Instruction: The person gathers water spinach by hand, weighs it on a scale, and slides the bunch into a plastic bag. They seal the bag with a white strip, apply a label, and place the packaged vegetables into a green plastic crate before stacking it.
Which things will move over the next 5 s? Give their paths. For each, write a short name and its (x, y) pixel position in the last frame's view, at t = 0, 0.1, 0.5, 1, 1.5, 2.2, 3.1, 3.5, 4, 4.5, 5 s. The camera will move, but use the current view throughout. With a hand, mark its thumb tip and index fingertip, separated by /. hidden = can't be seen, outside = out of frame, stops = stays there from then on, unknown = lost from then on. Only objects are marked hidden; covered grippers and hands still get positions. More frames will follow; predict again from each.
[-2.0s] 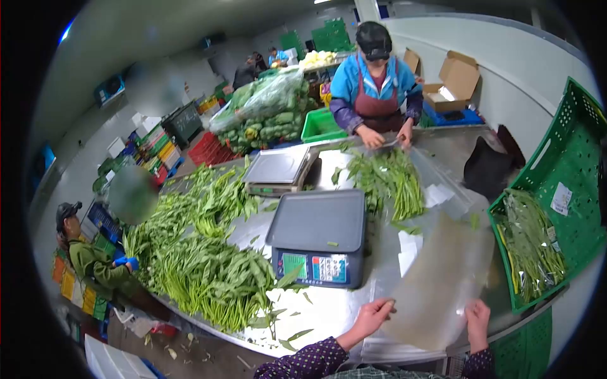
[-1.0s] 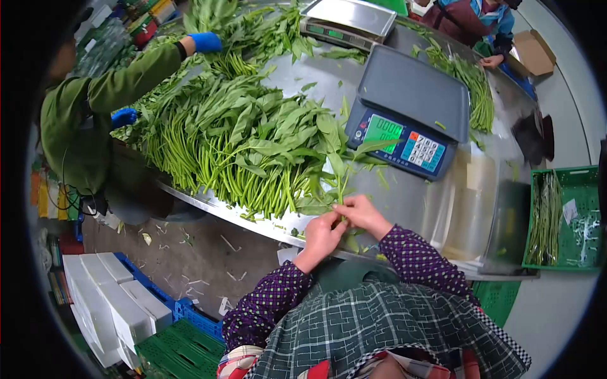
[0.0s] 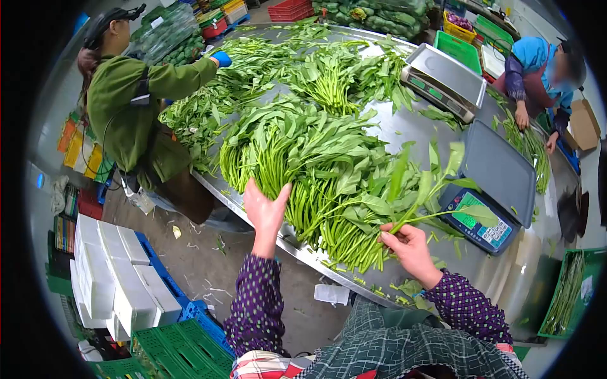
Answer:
bunch of water spinach: (417, 204) (412, 199) (333, 142) (294, 142) (298, 145) (296, 148) (308, 149) (315, 149) (314, 148) (312, 149) (324, 142)
left hand: (287, 189)/(255, 182) (288, 184)/(255, 176) (279, 181)/(261, 176) (289, 189)/(279, 174) (264, 170)/(262, 173) (282, 175)/(281, 170) (290, 171)/(297, 172) (284, 181)/(277, 174) (281, 178)/(271, 176) (295, 177)/(289, 180) (315, 167)/(318, 170)
right hand: (383, 238)/(381, 231) (371, 240)/(369, 234) (299, 179)/(299, 179) (282, 166)/(284, 163) (285, 165)/(290, 163) (284, 165)/(288, 162) (293, 173)/(295, 165) (304, 179)/(302, 173) (302, 177)/(303, 170) (301, 182)/(302, 170) (321, 175)/(318, 163)

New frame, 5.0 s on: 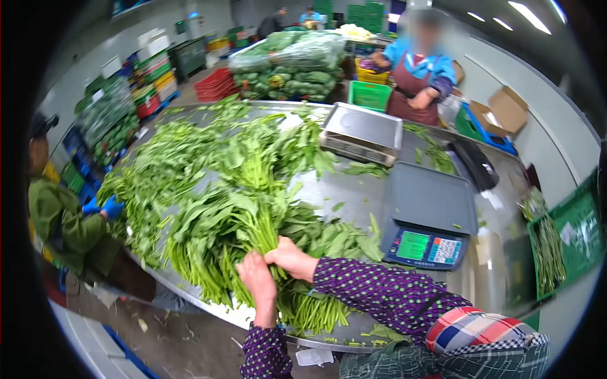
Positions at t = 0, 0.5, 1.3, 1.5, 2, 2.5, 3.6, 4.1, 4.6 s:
bunch of water spinach: (258, 227) (290, 219) (393, 177) (452, 133) (439, 189) (439, 189) (439, 189) (439, 189) (448, 188)
left hand: (255, 254)/(259, 255) (268, 257)/(276, 238) (349, 282)/(337, 261) (355, 287)/(351, 276) (346, 316)/(338, 308) (381, 336)/(380, 327) (342, 308)/(335, 301) (427, 227)/(414, 230) (452, 197)/(446, 208)
right hand: (262, 261)/(257, 250) (290, 249)/(284, 242) (419, 231)/(412, 209) (448, 196)/(449, 178) (447, 263)/(456, 251) (396, 321)/(397, 310) (476, 253)/(473, 253) (475, 207)/(473, 216) (459, 205)/(454, 210)

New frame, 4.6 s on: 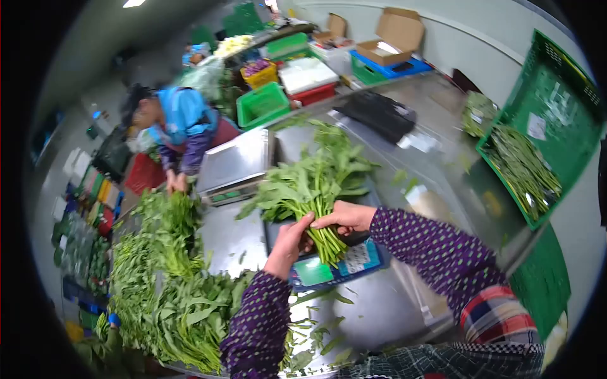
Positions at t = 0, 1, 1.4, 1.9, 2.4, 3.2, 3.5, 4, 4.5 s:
translucent beige plastic sheet: (427, 223) (427, 223) (427, 223) (448, 243) (453, 236) (500, 289) (496, 301) (495, 307) (490, 305)
bunch of water spinach: (311, 201) (445, 257) (447, 257) (452, 263) (471, 270) (502, 300) (497, 307) (497, 327) (493, 322)
left hand: (312, 216)/(315, 228) (407, 255)/(394, 249) (420, 256)/(394, 247) (448, 256)/(421, 251) (450, 269)/(421, 249) (452, 296)/(448, 275) (449, 294)/(449, 274) (435, 280)/(439, 264) (449, 289)/(449, 281)
right hand: (318, 225)/(322, 228) (439, 223)/(428, 207) (439, 202)/(437, 187) (448, 242)/(444, 223) (448, 251)/(449, 219) (492, 296)/(501, 263) (493, 322)/(509, 286) (487, 326)/(503, 293) (485, 327)/(501, 290)

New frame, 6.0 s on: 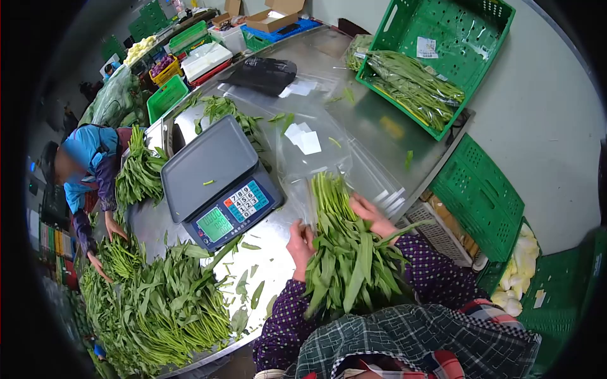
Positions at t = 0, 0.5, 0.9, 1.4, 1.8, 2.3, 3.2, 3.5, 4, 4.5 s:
translucent beige plastic sheet: (339, 223) (339, 219) (332, 209) (305, 140) (337, 191) (390, 44) (400, 128) stops
bunch of water spinach: (349, 246) (346, 245) (345, 227) (318, 124) (357, 215) (378, 222) (357, 183) (351, 235) (357, 248) (353, 260)
clear plastic bag: (321, 180) (327, 194) (338, 205) (325, 136) (367, 211) (399, 230) (384, 207) (362, 249) (370, 263) (367, 274)
left hand: (313, 231)/(313, 231) (311, 255)/(311, 226) (331, 274)/(323, 242) (233, 114)/(197, 57) (337, 206)/(327, 193) (343, 202)/(336, 209) (343, 271)/(338, 262) (373, 321)/(376, 316) (372, 329)/(374, 327) (368, 335)/(370, 329)
right hand: (351, 204)/(355, 194) (365, 238)/(350, 215) (377, 262)/(360, 242) (408, 53)/(378, 18) (362, 197)/(358, 157) unknown

